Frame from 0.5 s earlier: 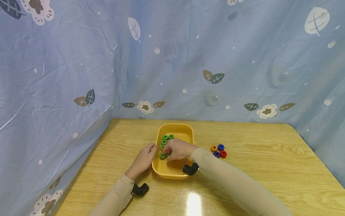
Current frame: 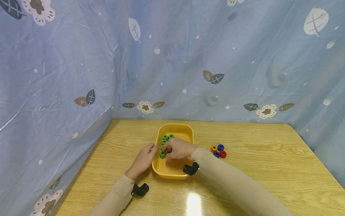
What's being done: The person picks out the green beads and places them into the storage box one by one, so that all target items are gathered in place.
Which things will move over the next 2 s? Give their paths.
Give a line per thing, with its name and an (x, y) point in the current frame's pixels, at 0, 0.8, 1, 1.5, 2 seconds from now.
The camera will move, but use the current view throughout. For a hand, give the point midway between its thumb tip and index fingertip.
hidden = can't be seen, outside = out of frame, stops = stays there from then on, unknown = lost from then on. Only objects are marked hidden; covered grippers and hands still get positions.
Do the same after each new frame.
right hand: (165, 155) (179, 142) (185, 139) (204, 131) (210, 130)

